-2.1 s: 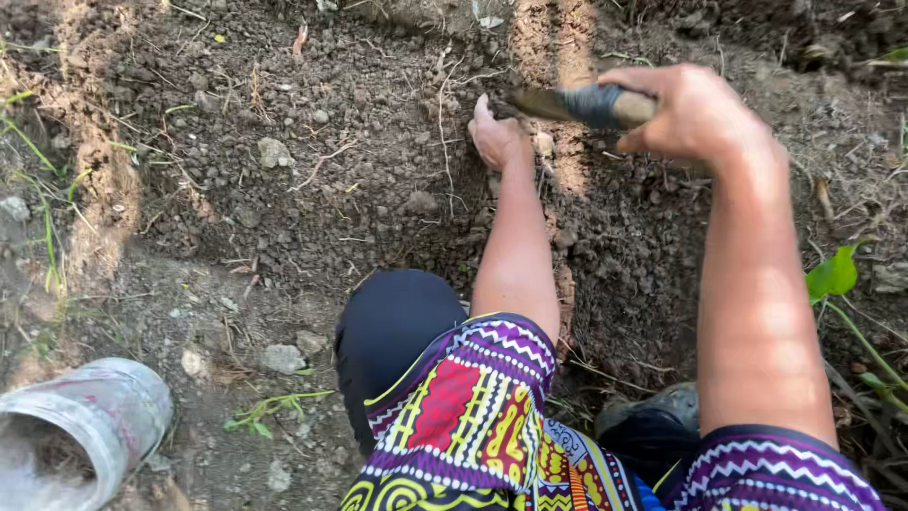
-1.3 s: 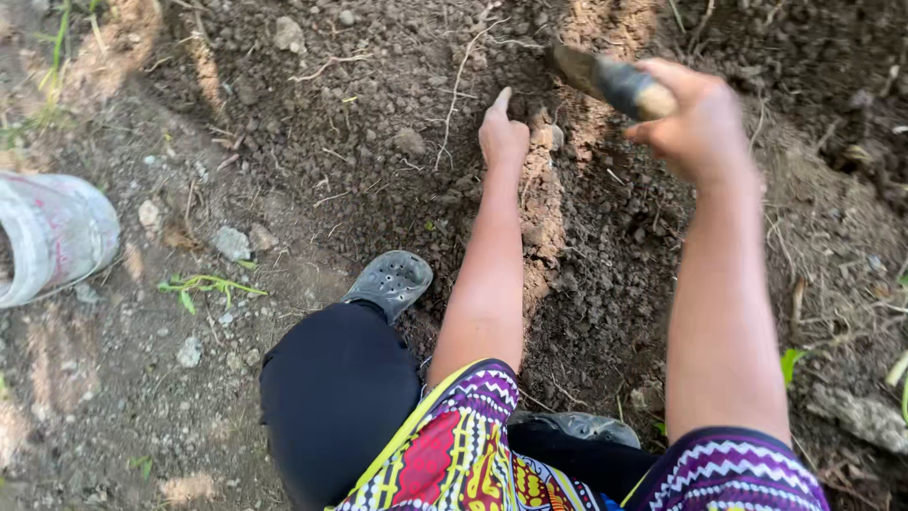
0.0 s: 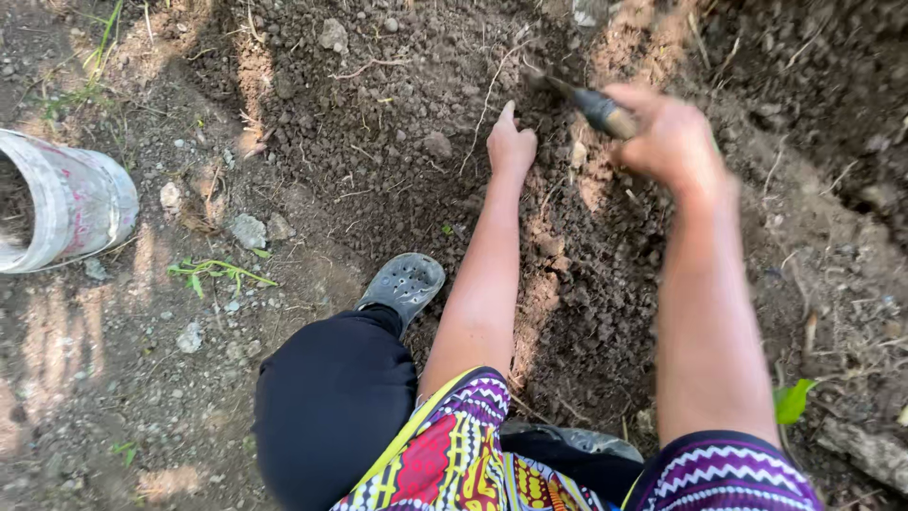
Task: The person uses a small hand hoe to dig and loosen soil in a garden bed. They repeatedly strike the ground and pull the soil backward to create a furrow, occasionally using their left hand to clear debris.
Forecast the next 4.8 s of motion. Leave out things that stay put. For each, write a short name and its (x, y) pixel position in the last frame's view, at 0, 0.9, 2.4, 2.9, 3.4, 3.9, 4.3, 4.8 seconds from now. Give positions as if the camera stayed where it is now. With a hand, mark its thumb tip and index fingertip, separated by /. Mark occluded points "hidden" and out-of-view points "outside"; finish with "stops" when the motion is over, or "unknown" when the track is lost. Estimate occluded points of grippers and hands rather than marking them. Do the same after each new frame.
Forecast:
small hand hoe with taped wooden handle: (596, 108) (701, 112) (670, 158) (653, 157) (698, 175) (693, 170) (684, 192) (696, 201)
left hand: (521, 134)/(506, 99) (533, 124)/(533, 94) (551, 122)/(570, 93) (555, 127)/(562, 137) (582, 164)/(601, 153) (584, 152)/(606, 144) (592, 164)/(616, 161) (601, 178)/(623, 176)
right hand: (620, 159)/(606, 99) (699, 162)/(694, 79) (699, 215)/(702, 146) (663, 215)/(670, 150) (700, 225)/(715, 163) (715, 201)/(721, 153) (706, 246)/(708, 175) (717, 256)/(717, 191)

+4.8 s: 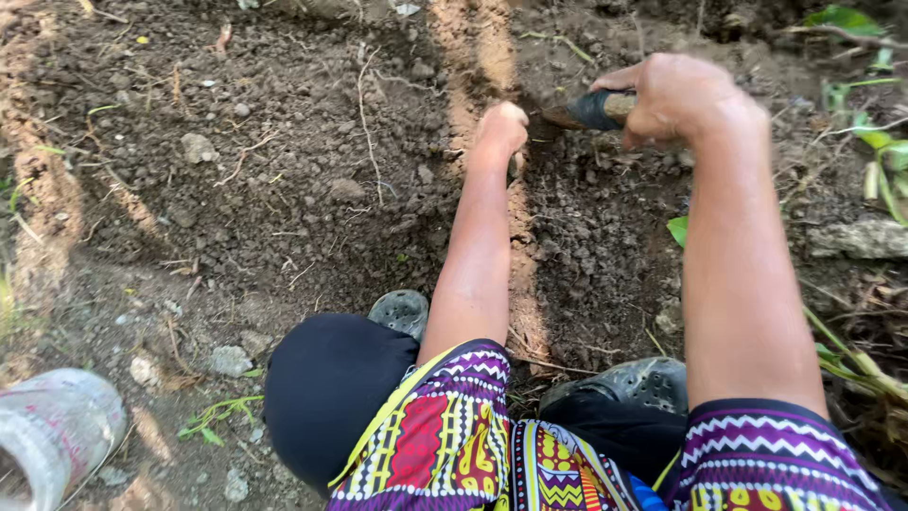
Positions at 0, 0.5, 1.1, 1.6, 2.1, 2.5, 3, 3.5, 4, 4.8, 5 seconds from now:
small hand hoe with taped wooden handle: (593, 109) (554, 106) (522, 56) (476, 77) (454, 50) (445, 42) (391, 33) (444, 13) (434, 50) (343, 49) (353, 108)
left hand: (511, 132)/(528, 119) (445, 112)/(446, 80) (416, 123)/(414, 99) (383, 107)/(385, 92) (379, 112)/(367, 85) (386, 97)/(368, 79) (388, 107)/(371, 91) (380, 111)/(369, 104) (355, 95)/(360, 109) (289, 156)/(260, 154) (280, 160)/(254, 170)
right hand: (637, 146)/(605, 90) (586, 148)/(557, 83) (559, 101)/(529, 37) (527, 113)/(491, 49) (514, 86)/(475, 20) (457, 76)/(452, 16) (409, 59)/outside (477, 59)/outside (491, 84)/(448, 20) (373, 102)/(331, 20) (377, 137)/(352, 71)

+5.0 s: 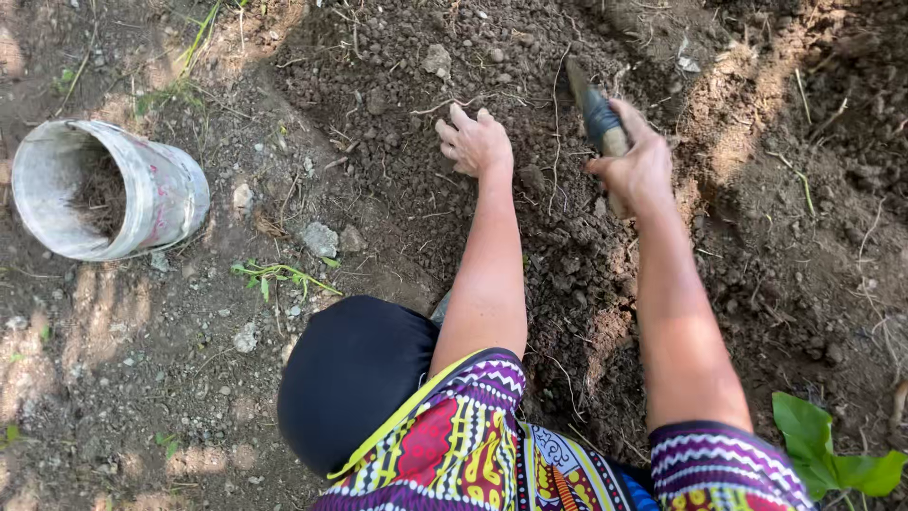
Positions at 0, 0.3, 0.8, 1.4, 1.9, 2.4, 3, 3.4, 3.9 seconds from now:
small hand hoe with taped wooden handle: (600, 116) (668, 88) (741, 141) (721, 185) (736, 186) (766, 204) (802, 203) (739, 202) (735, 192)
left hand: (483, 109)/(455, 102) (514, 83)/(491, 60) (595, 123)/(594, 102) (584, 128)/(598, 125) (624, 127)/(637, 125) (615, 146)/(629, 134) (651, 161)/(653, 159) (639, 165)/(657, 144) (639, 168)/(649, 160)
right hand: (602, 152)/(624, 87) (676, 149)/(698, 76) (757, 199)/(764, 122) (753, 237)/(742, 161) (774, 243)/(768, 172) (795, 260)/(796, 188) (813, 259)/(826, 187) (776, 247)/(756, 190) (742, 245)/(747, 174)

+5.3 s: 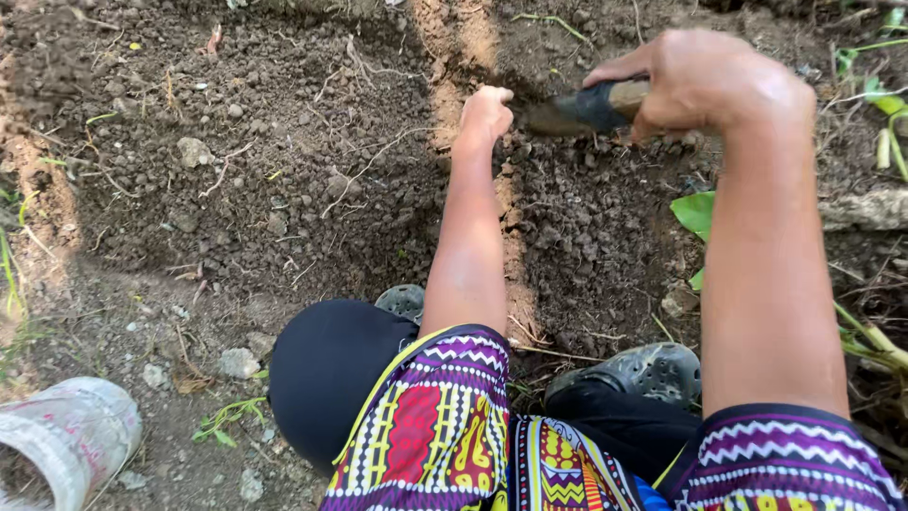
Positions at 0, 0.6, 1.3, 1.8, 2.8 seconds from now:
small hand hoe with taped wooden handle: (592, 108) (606, 116) (620, 135) (639, 93) (630, 108)
left hand: (499, 114)/(511, 92) (516, 123)/(529, 97) (510, 123)/(523, 100) (513, 118)/(529, 100) (537, 126)/(549, 119)
right hand: (655, 145)/(613, 80) (660, 156)/(628, 86) (639, 151)/(632, 106) (661, 124)/(632, 73) (674, 144)/(640, 79)

